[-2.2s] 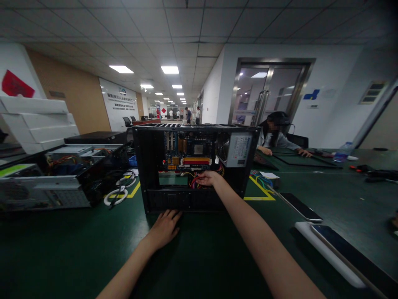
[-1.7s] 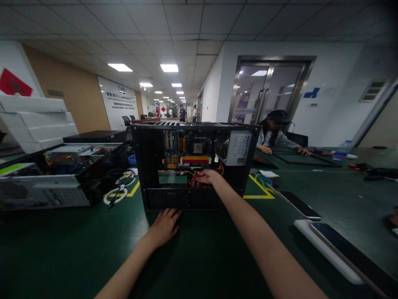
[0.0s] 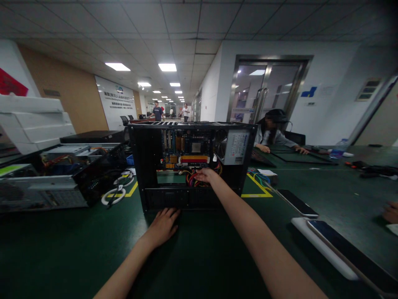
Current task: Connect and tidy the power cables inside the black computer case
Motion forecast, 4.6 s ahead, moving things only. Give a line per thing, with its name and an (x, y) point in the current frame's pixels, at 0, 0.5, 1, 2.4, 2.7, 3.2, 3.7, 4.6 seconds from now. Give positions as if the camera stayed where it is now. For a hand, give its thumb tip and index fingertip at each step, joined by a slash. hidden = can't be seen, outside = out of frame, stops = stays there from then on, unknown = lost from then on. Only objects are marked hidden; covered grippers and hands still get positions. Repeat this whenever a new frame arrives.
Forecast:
right hand: (197, 173)/(196, 171) (197, 172)/(196, 171) (201, 166)/(199, 172) (192, 188)/(191, 190) (195, 188)/(194, 189) (193, 190)/(192, 191) (195, 194)/(195, 196) (191, 178)/(191, 177)

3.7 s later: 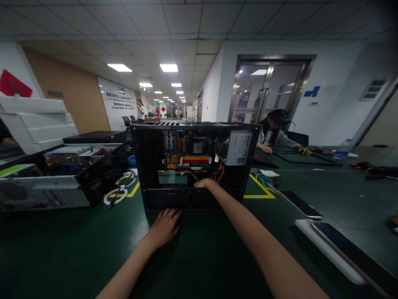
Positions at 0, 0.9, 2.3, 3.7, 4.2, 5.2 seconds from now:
right hand: (197, 194)/(197, 196) (193, 178)/(192, 177) (199, 173)/(198, 172) (199, 172)/(198, 171) (197, 171)/(198, 172) (193, 190)/(193, 191)

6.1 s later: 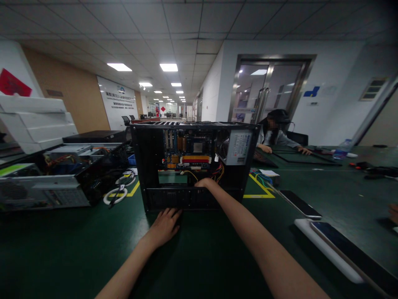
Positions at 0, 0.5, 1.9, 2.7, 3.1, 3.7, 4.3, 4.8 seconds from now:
right hand: (198, 194)/(197, 195) (197, 192)/(195, 191) (199, 178)/(194, 176) (199, 176)/(195, 175) (199, 176)/(194, 174) (198, 175)/(194, 173) (198, 174)/(196, 172) (196, 175)/(196, 177)

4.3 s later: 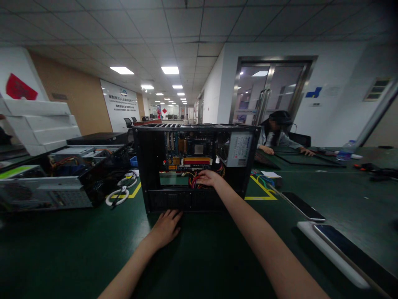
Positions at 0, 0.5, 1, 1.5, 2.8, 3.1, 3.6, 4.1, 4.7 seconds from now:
right hand: (199, 175)/(197, 173) (197, 177)/(197, 178) (196, 181)/(196, 183) (195, 192)/(194, 192) (198, 193)/(197, 191) (194, 191)/(195, 190) (197, 176)/(197, 174) stops

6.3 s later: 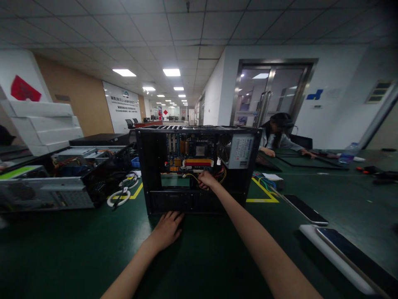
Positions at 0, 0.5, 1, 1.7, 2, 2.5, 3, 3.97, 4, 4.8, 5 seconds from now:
right hand: (197, 180)/(197, 180) (196, 193)/(195, 195) (198, 197)/(199, 198) (198, 196)/(197, 197) (194, 190)/(194, 190) (194, 180)/(195, 178) (201, 178)/(201, 176) stops

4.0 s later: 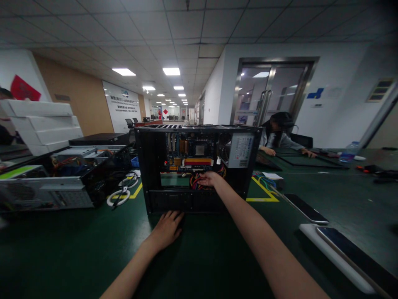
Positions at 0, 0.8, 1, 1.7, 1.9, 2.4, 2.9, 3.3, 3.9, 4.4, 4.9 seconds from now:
right hand: (200, 176)/(200, 175) (199, 174)/(199, 173) (200, 175)/(199, 173) (200, 174)/(201, 173) (200, 174)/(201, 173) (201, 174)/(200, 173) (202, 171)/(203, 173) (198, 177)/(197, 178) (196, 192)/(194, 193) (198, 196)/(198, 197) (198, 196)/(198, 195)

